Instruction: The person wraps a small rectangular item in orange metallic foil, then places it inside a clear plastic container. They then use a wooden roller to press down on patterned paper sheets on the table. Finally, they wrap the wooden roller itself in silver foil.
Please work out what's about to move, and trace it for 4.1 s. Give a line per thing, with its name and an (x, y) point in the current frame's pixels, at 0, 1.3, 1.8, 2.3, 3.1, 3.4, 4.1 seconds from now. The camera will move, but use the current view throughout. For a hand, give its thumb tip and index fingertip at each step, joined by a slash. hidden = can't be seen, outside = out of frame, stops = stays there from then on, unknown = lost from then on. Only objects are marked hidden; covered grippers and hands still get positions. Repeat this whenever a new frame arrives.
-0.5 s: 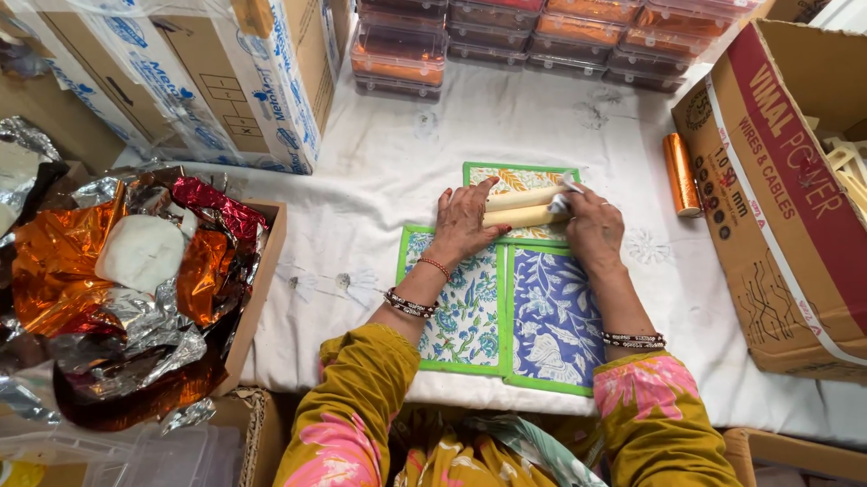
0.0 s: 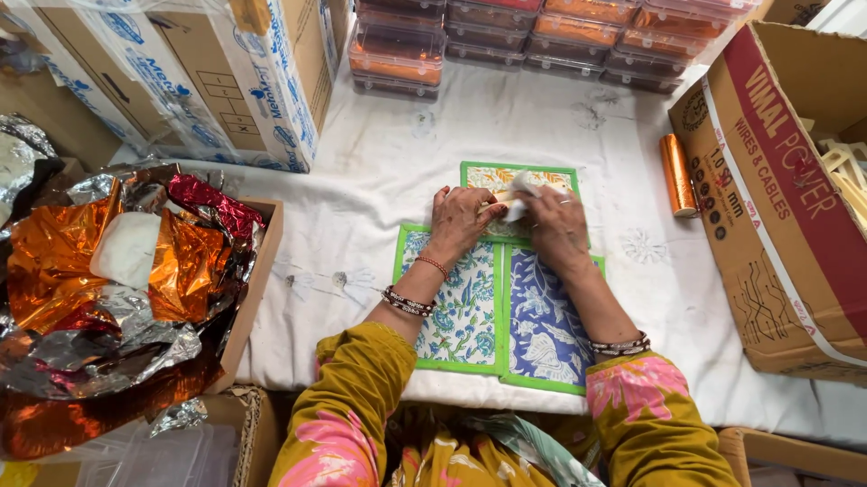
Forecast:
cream half-cylinder piece: (504, 198) (509, 198) (518, 204) (519, 204) (505, 210) (512, 199) (570, 177)
cream half-cylinder piece: (504, 212) (508, 213) (556, 178) (562, 175) (508, 203) (515, 192) (576, 182)
small white cloth: (526, 193) (615, 215) stops
left hand: (504, 209)/(494, 207) (489, 205)/(486, 202) (478, 209)/(496, 188) (487, 215)/(483, 199) (492, 215)/(493, 192) (505, 202)/(502, 179) (492, 195)/(490, 167)
right hand: (528, 219)/(516, 191) (520, 223)/(524, 197) (567, 192)/(575, 188) (569, 191)/(574, 186) (516, 228)/(522, 202) (526, 211)/(530, 183) (550, 193)/(562, 184)

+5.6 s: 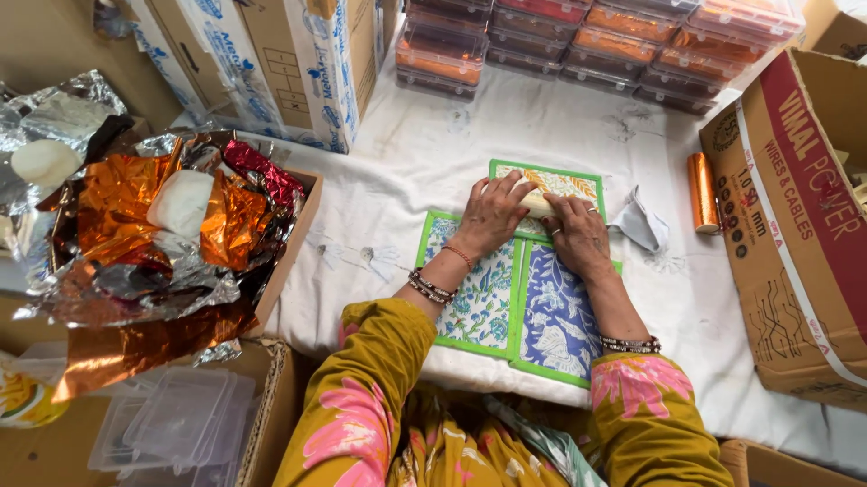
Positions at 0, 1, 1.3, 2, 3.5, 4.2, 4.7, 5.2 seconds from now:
cream half-cylinder piece: (536, 204) (530, 209) (531, 208) (531, 209) hidden (563, 199) (595, 184) (634, 166)
cream half-cylinder piece: (539, 199) (531, 202) (532, 201) (532, 202) hidden (566, 194) (601, 181) (643, 165)
orange and silver foil sheet: (232, 222) (232, 222) (231, 222) (229, 221) (496, 173) (504, 149) (541, 169) (541, 194)
left hand: (526, 209)/(533, 182) (234, 221)/(221, 208) (274, 171)/(262, 174) (200, 217)/(186, 200) (515, 212)/(529, 193) (525, 201)/(533, 188) (535, 229)/(540, 223) (536, 249)/(547, 238)
right hand: (547, 221)/(545, 196) (547, 222)/(551, 198) (547, 222)/(551, 198) (547, 221)/(551, 199) (553, 218)/(558, 193) (569, 216)/(583, 196) (579, 222)/(586, 195) (633, 191)/(656, 179)

